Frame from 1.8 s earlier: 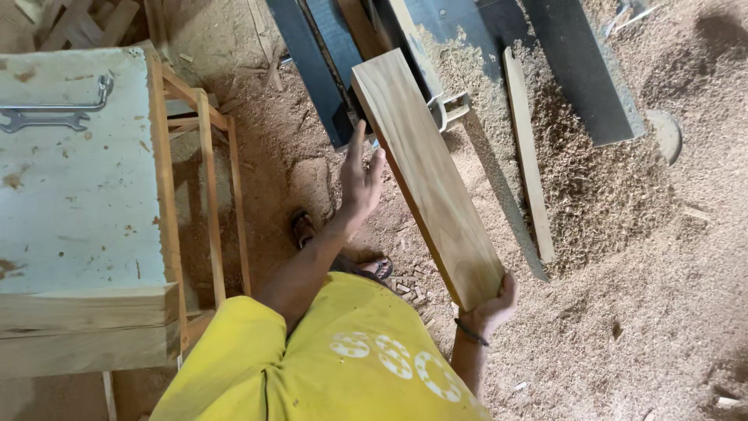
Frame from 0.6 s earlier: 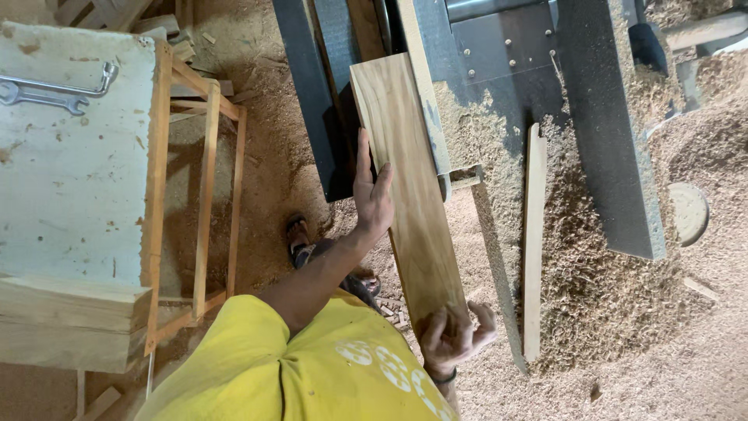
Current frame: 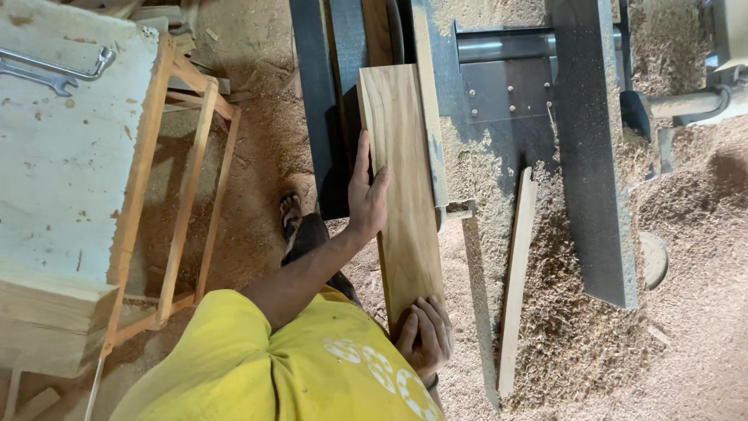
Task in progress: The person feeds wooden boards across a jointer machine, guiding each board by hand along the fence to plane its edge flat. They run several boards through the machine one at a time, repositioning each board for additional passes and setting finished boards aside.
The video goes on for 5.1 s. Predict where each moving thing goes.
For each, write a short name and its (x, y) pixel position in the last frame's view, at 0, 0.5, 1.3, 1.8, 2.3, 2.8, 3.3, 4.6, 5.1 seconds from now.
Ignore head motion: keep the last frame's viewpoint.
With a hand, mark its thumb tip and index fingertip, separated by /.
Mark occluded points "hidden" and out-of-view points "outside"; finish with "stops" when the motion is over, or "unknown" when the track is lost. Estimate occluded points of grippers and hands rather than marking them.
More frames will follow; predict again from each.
thick wooden board: (403, 201) (402, 181) (399, 143) (397, 112) (395, 81) (395, 62) (382, 35) (376, 52) (374, 25)
thin wooden push stick: (517, 281) (517, 281) (517, 281) (517, 281) (517, 281) (517, 281) (517, 281) (447, 277) (444, 256)
left hand: (386, 167)/(364, 134) (385, 143)/(361, 108) (381, 101)/(357, 68) (377, 71)/(352, 37) (373, 41)/(348, 3) (355, 13)/outside (386, 196)/(371, 144) (384, 166)/(357, 107) (378, 150)/(353, 86)
right hand: (417, 312)/(416, 307) (416, 290)/(414, 285) (414, 251)/(411, 248) (411, 221)/(407, 219) (408, 193)/(404, 192) (407, 165)/(402, 167) (400, 139)/(395, 143) (451, 392)/(462, 367) (447, 368)/(462, 345)

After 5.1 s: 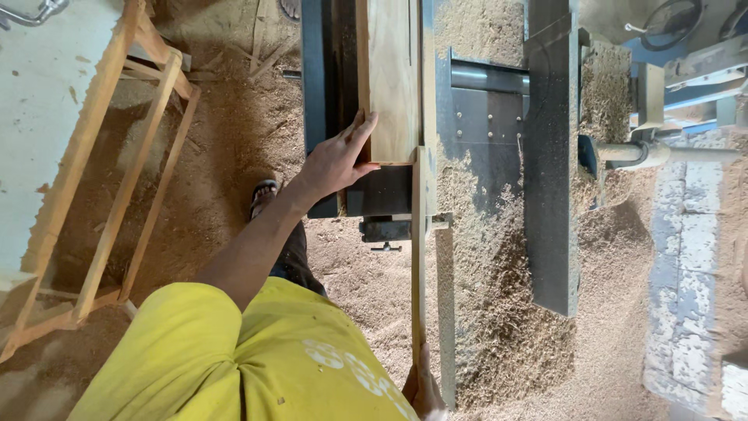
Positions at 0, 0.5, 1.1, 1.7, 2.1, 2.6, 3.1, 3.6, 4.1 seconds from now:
thick wooden board: (393, 61) (388, 44) (384, 29) (377, 1) outside outside outside (342, 29) (333, 198)
thin wooden push stick: (420, 271) (416, 248) (415, 219) (416, 191) (427, 127) (459, 234) (473, 289) stops
left hand: (380, 170)/(372, 112) (373, 141)/(372, 90) (376, 116)/(369, 61) (374, 83)/(368, 25) (369, 11)/outside (181, 111)/(179, 119) (213, 236)/(203, 231) (246, 211)/(240, 208) (307, 236)/(320, 234)
right hand: (416, 372)/(431, 352) (408, 345)/(424, 325) (409, 321)/(423, 297) (413, 290)/(423, 269) (441, 213)/(445, 190) (448, 311)/(468, 300) (380, 280)/(397, 279) (317, 114)/(377, 121) (323, 328)/(364, 327)

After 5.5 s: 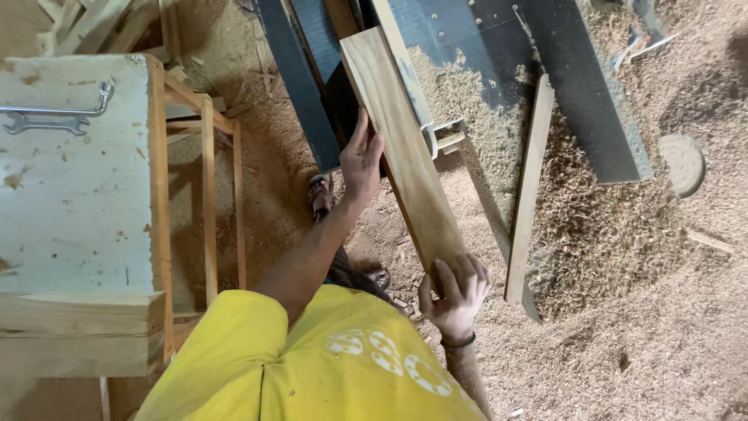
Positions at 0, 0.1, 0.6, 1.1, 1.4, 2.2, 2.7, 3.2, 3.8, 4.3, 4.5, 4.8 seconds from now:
thick wooden board: (404, 158) (402, 153) (395, 129) (385, 101) (381, 86) (362, 48) (350, 16) outside outside outside stops
thin wooden push stick: (529, 189) (529, 189) (529, 189) (529, 189) (529, 189) (529, 189) (529, 189) (529, 189) (529, 189) (529, 189) (533, 178) (545, 173)
left hand: (380, 133)/(361, 109) (380, 132)/(361, 108) (373, 115)/(355, 91) (365, 93)/(349, 70) (360, 79)/(345, 54) (347, 34)/(330, 14) (339, 10)/outside outside (378, 144)/(359, 82) (381, 126)/(349, 63) (381, 115)/(344, 51) (379, 107)/(342, 43)
right hand: (433, 274)/(443, 262) (426, 269)/(426, 260) (423, 239)/(421, 234) (416, 218)/(415, 216) (412, 205)/(410, 202) (395, 163)/(394, 159) (382, 135)/(382, 132) (375, 110)/(374, 109) (366, 81)/(366, 84) (386, 106)/(382, 98) (502, 251)/(533, 204) (513, 259)/(526, 233)

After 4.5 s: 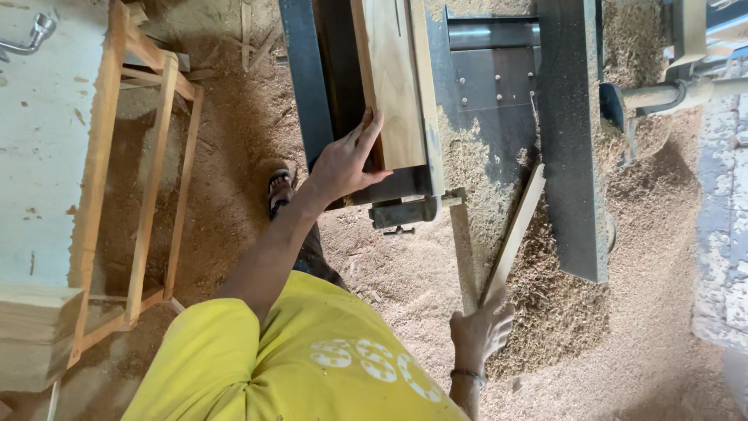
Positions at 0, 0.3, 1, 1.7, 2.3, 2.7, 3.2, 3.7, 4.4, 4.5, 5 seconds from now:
thick wooden board: (389, 58) (386, 61) (379, 46) outside outside outside outside outside outside (301, 9) (332, 223)
thin wooden push stick: (508, 255) (520, 255) (431, 234) (426, 208) (423, 184) (420, 166) (442, 85) (517, 234) (512, 252) stops
left hand: (393, 175)/(377, 110) (392, 165)/(376, 100) (389, 148)/(372, 79) (382, 111)/(369, 48) (384, 91)/(366, 22) (382, 65)/outside outside (199, 198)/(199, 204) (254, 206)/(247, 195) (262, 209)/(256, 201) (339, 242)/(352, 221)
right hand: (468, 316)/(506, 283) (478, 329)/(494, 306) (434, 328)/(448, 298) (425, 299)/(441, 268) (423, 278)/(440, 245) (422, 256)/(437, 222) (458, 191)/(465, 146) (494, 296)/(514, 285) (317, 114)/(376, 106) (320, 103)/(370, 99) (366, 320)/(395, 310)

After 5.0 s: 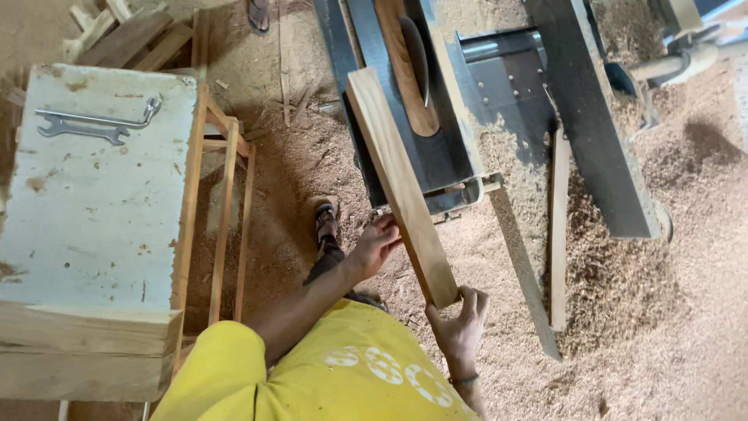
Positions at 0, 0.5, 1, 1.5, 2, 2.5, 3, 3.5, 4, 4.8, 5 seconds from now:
thick wooden board: (403, 185) (482, 257) (491, 223) (493, 184) (482, 149) (465, 118) (451, 89) (433, 69) (418, 48) (402, 29) (400, 23)
left hand: (399, 230)/(407, 215) (463, 263)/(453, 249) (463, 217)/(444, 181) (460, 201)/(437, 169) (453, 179)/(431, 148) (447, 157)/(423, 127) (439, 135)/(417, 106) (432, 114)/(411, 85) (426, 96)/(406, 72) (444, 198)/(430, 137) (440, 191)/(430, 128)
right hand: (432, 301)/(459, 286) (476, 347)/(507, 335) (485, 319)/(512, 297) (482, 288)/(485, 280) (478, 263)/(477, 257) (468, 242)/(467, 237) (462, 216)/(461, 209) (453, 193)/(453, 188) (446, 169)/(446, 165) (438, 148)/(439, 145) (436, 142)/(436, 139)

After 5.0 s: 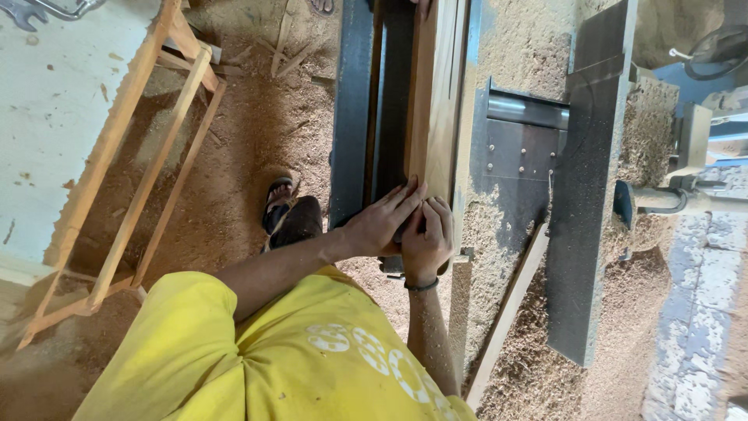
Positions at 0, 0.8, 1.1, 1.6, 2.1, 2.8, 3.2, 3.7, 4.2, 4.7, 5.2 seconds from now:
thick wooden board: (437, 88) (434, 83) (430, 100) (428, 100) (432, 94) (434, 76) (435, 69) (437, 46) outside outside outside
thin wooden push stick: (508, 318) (508, 318) (508, 318) (503, 309) (435, 298) (435, 278) (438, 259) (444, 237) (474, 178) (508, 298) (501, 325)
left hand: (408, 253)/(423, 186) (418, 219)/(420, 162) (419, 209)/(421, 151) (422, 209)/(420, 146) (425, 202)/(420, 139) (424, 174)/(426, 111) (426, 159)/(429, 93) (428, 132)/(431, 68) outside (210, 251)/(200, 266) (231, 254)/(222, 247)
right hand: (424, 205)/(425, 202) (426, 173)/(426, 174) (431, 207)/(432, 197) (462, 393)/(472, 378) (421, 403)/(433, 383) (416, 383)/(434, 362) (422, 364)/(439, 344) (431, 341)/(444, 321) (485, 279)/(491, 254) (468, 359)/(487, 348) (351, 270)/(363, 262)

